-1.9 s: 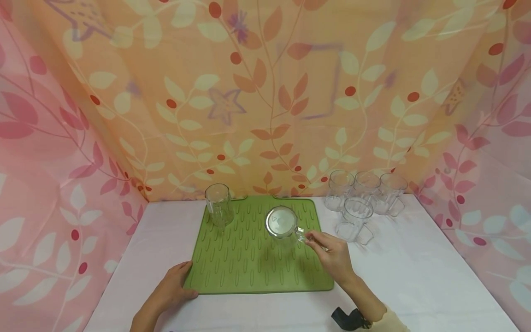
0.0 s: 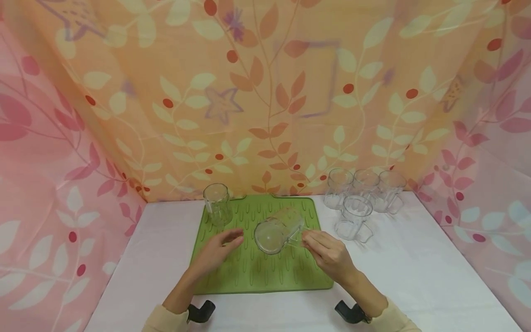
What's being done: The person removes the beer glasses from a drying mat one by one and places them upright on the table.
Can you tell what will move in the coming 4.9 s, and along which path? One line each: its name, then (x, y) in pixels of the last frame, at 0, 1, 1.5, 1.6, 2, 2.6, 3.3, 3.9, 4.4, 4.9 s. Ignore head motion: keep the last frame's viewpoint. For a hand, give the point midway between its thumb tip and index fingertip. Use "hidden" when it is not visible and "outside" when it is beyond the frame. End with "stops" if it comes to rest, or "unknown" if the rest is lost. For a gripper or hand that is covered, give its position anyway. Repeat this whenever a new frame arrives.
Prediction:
clear glass beer mug: (279, 231) (274, 234) (274, 237) (274, 237) (274, 237) (273, 238) (271, 237) (269, 236) (269, 240) (271, 245)
left hand: (241, 235) (266, 224) (270, 229) (270, 229) (270, 229) (268, 229) (266, 233) (264, 234) (264, 237) (265, 244)
right hand: (301, 243) (296, 247) (295, 249) (295, 249) (295, 249) (293, 249) (289, 256) (293, 248) (299, 240) (299, 236)

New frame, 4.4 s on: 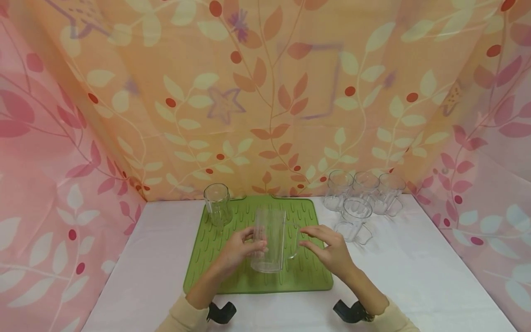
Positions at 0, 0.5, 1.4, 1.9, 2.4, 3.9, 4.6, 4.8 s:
clear glass beer mug: (270, 241) (272, 245) (274, 249) (275, 249) (275, 250) (277, 246) (299, 229) (310, 222)
left hand: (264, 237) (266, 244) (268, 251) (268, 252) (268, 253) (267, 249) (250, 252) (240, 252)
right hand: (299, 240) (300, 237) (298, 239) (298, 242) (299, 243) (303, 241) (325, 230) (338, 225)

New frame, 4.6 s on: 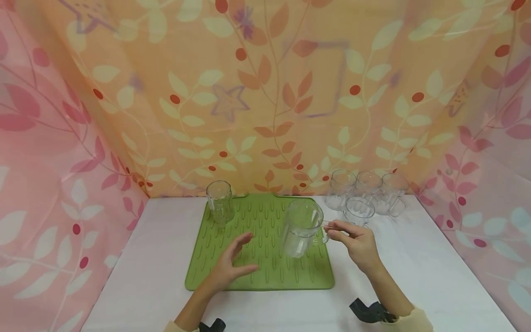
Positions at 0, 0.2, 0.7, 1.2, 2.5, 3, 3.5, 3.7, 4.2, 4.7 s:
clear glass beer mug: (302, 228) (313, 221) (334, 207) (354, 196) (404, 198) (401, 208) (393, 216) (390, 220) (384, 221) (383, 221)
left hand: (252, 250) (242, 250) (220, 250) (206, 254) (197, 272) stops
right hand: (328, 230) (340, 225) (363, 217) (385, 207) (435, 215) (431, 221) (419, 230) (414, 233) (406, 235) (402, 237)

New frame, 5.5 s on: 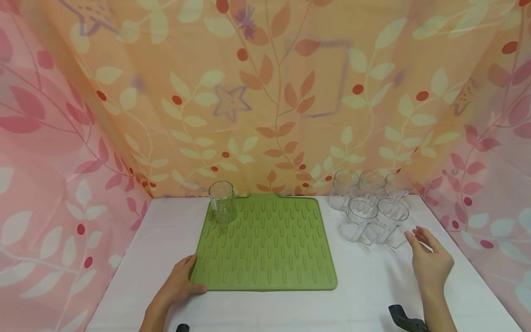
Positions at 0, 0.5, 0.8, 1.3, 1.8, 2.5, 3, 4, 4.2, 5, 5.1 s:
clear glass beer mug: (223, 202) (223, 202) (223, 202) (223, 202) (223, 202) (223, 202) (228, 201) (228, 200) (229, 201) (243, 200) (246, 199)
right hand: (414, 230) (375, 217) (339, 210) (285, 208) (244, 214) (218, 218) (221, 217) (234, 212) (236, 212) (254, 208) (257, 208)

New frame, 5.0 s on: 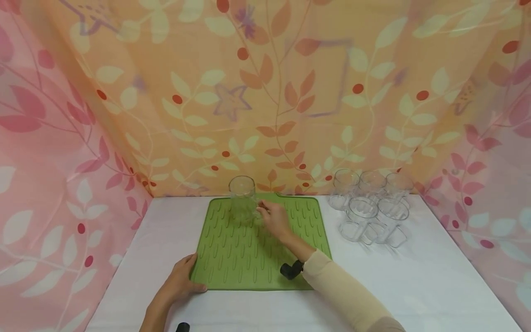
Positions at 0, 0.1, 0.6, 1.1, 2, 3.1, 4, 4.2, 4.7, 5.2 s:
clear glass beer mug: (243, 199) (246, 199) (261, 200) (276, 204) (287, 219) (289, 220) (289, 218) (289, 216) (286, 217) (285, 219)
right hand: (253, 208) (257, 208) (275, 210) (292, 217) (305, 232) (305, 232) (307, 231) (308, 230) (307, 232) (304, 234)

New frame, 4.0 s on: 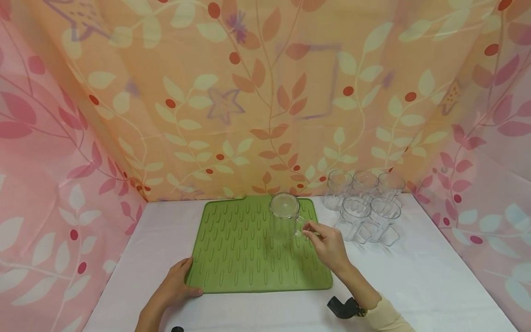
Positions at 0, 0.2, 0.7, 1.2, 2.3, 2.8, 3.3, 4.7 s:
clear glass beer mug: (284, 219) (283, 217) (281, 218) (279, 220) (277, 223) (275, 224) (272, 227) (271, 229)
left hand: (194, 277) (194, 277) (194, 278) (193, 279) (229, 224) (250, 210) (264, 215) (266, 219)
right hand: (302, 231) (303, 230) (301, 233) (299, 234) (296, 237) (294, 238) (291, 240) (288, 243)

